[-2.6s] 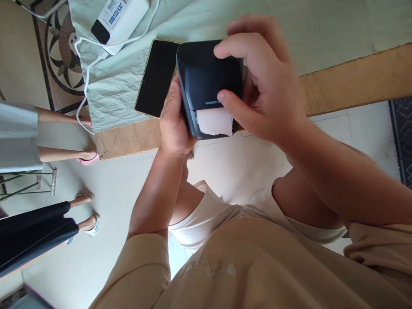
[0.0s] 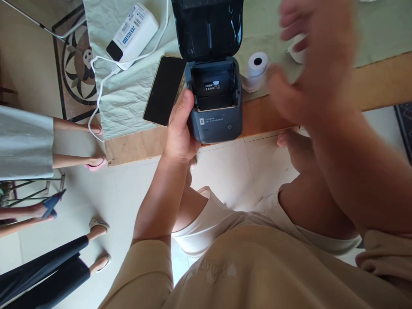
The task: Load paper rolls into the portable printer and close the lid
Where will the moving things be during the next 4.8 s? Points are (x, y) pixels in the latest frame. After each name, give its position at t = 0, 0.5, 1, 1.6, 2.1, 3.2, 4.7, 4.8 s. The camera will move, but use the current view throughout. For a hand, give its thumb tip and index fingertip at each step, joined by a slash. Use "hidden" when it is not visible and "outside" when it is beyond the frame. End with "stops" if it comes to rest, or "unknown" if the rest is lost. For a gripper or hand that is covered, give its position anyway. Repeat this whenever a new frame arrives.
dark portable printer: (216, 90) (214, 92) (215, 95) (209, 92) (217, 91) (218, 101) (219, 90) (220, 88)
white paper roll with narrow core: (256, 70) (270, 49) (230, 53) (214, 99) (220, 103) (220, 131) (220, 104) (220, 97)
left hand: (188, 84)/(211, 81) (187, 86)/(207, 74) (192, 86)/(212, 85) (191, 88)/(208, 88) (222, 124)/(197, 68) (208, 100)/(211, 88) (185, 78)/(212, 82) (190, 80)/(212, 80)
right hand: (271, 79)/(271, 22) (264, 58)/(261, 15) (230, 88)/(219, 38) (229, 102)/(218, 110) unknown

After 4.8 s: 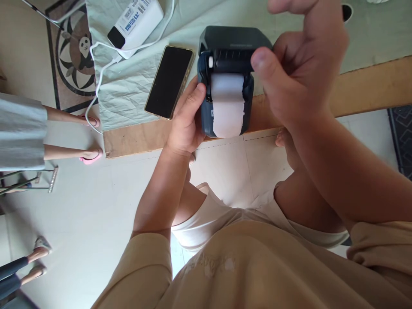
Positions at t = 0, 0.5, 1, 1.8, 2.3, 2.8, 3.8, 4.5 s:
dark portable printer: (229, 79) (226, 85) (221, 85) (222, 81) (223, 82) (226, 82) (226, 84) (220, 90)
white paper roll with narrow core: (227, 89) (229, 92) (297, 55) (264, 75) stops
thin white paper roll with wide core: (346, 14) (346, 14) (346, 14) (346, 14) (310, 27) (270, 41) (234, 93) (234, 117)
left hand: (199, 70)/(220, 71) (208, 78)/(225, 77) (199, 76)/(212, 74) (198, 75)/(214, 69) (198, 78)/(212, 71) (205, 81)/(212, 72) (223, 103)/(214, 72) (213, 91)/(215, 82)
right hand: (251, 55)/(260, 17) (236, 96)/(231, 78) (282, 55)/(286, 44) (302, 56)/outside unknown

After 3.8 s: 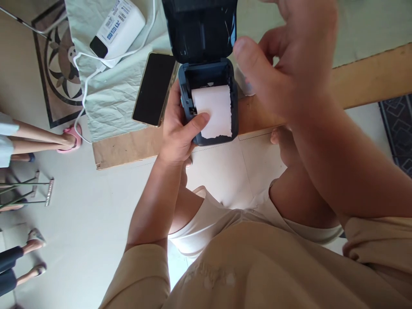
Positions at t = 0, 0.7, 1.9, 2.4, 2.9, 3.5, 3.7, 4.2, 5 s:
dark portable printer: (208, 90) (202, 96) (205, 92) (197, 90) (187, 88) (199, 80) (203, 78) (196, 79) (200, 79)
thin white paper roll with wide core: (212, 102) (214, 125) (217, 118) hidden hidden (203, 86) (205, 87) outside (324, 6)
left hand: (205, 110)/(196, 79) (193, 99)/(198, 89) (194, 94)/(195, 81) unknown
right hand: (242, 45)/outside (237, 103)/(224, 99) (270, 62)/(268, 37) (266, 62)/(265, 37) (203, 100)/(187, 62) (218, 93)/(206, 79) (222, 93)/(204, 80) outside (309, 45)/outside

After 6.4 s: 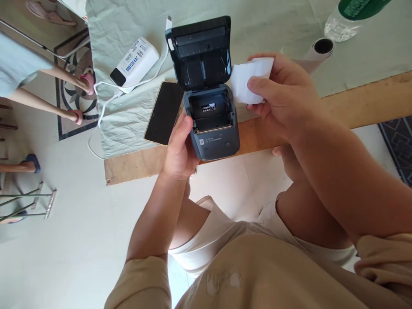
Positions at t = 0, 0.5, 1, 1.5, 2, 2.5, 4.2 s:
dark portable printer: (210, 112) (209, 112) (210, 111) (211, 112) (208, 108) (214, 113) (211, 122)
white paper roll with narrow core: (251, 82) (241, 81) (255, 78) (215, 110) (208, 126) (218, 131) (216, 148)
left hand: (189, 109)/(203, 105) (188, 111)/(203, 106) (189, 111)/(202, 103) (194, 110)/(203, 101) (208, 122)/(206, 113) (222, 139)/(197, 97) (189, 114)/(203, 112)
right hand: (244, 83)/(249, 64) (235, 81)/(236, 69) (249, 63)/(249, 55) (225, 111)/(215, 111) (216, 145)/(220, 149) (223, 97)/(219, 92) (219, 130)/(215, 87)

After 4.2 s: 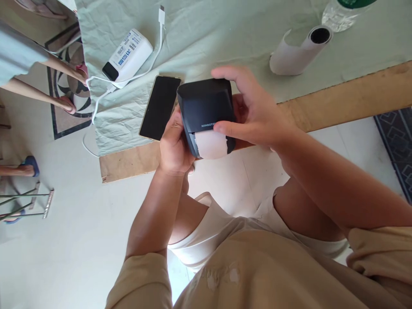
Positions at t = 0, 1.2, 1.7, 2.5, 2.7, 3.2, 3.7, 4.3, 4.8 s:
dark portable printer: (206, 116) (215, 110) (201, 106) (205, 103) (205, 104) (207, 103) (208, 103) (204, 110) (206, 109)
white paper roll with narrow core: (211, 142) (216, 116) (275, 46) (250, 80) stops
thin white paper roll with wide core: (308, 49) (308, 49) (308, 49) (308, 49) (295, 54) (314, 31) (300, 20) (208, 95) (207, 102)
left hand: (183, 108)/(197, 105) (193, 106)/(210, 101) (170, 99)/(197, 98) (177, 100)/(200, 96) (177, 99)/(199, 93) (180, 99)/(201, 93) (182, 101)/(200, 97) (184, 105)/(198, 101) (186, 105)/(200, 99)
right hand: (214, 124)/(209, 79) (228, 116)/(218, 105) (269, 47)/(248, 42) (315, 50)/outside (281, 75)/(290, 33) (309, 50)/outside (303, 21)/(304, 4) (224, 105)/(195, 91) (220, 99)/(207, 94)

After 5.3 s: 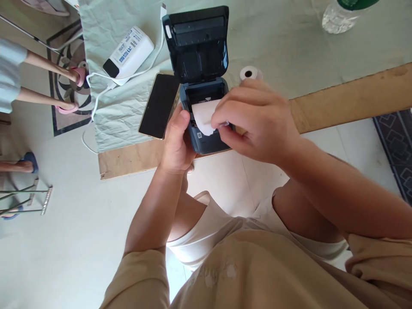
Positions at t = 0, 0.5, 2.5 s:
dark portable printer: (205, 105) (207, 106) (204, 113)
thin white paper roll with wide core: (208, 114) (212, 120) (211, 141)
left hand: (180, 103)/(201, 105) (211, 126)/(202, 104) (198, 117)/(199, 104)
right hand: (226, 117)/(216, 129) (236, 77)/(225, 8) (219, 121)/(219, 76)

